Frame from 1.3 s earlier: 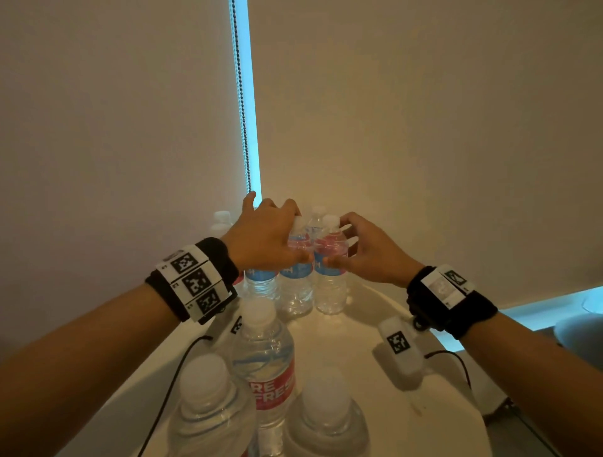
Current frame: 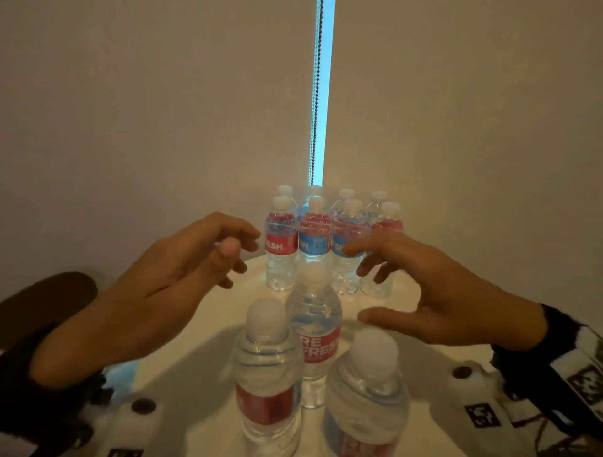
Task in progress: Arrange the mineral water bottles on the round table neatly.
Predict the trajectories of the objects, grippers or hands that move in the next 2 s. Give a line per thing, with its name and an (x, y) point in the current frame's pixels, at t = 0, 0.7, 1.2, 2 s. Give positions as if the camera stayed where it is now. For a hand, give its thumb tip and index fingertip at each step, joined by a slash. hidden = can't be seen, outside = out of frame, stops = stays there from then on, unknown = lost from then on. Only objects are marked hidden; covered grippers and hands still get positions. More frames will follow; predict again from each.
clear water bottle with red and blue label: (269, 382) (265, 319) (277, 266) (277, 263)
clear water bottle with red and blue label: (314, 335) (323, 311) (317, 266) (316, 263)
left hand: (237, 239)/(259, 234) (283, 336)/(277, 265) (296, 266)/(285, 225) (294, 264)/(277, 217)
right hand: (362, 311)/(346, 249) (322, 316)/(299, 243) (301, 267)/(305, 213) (296, 265)/(315, 200)

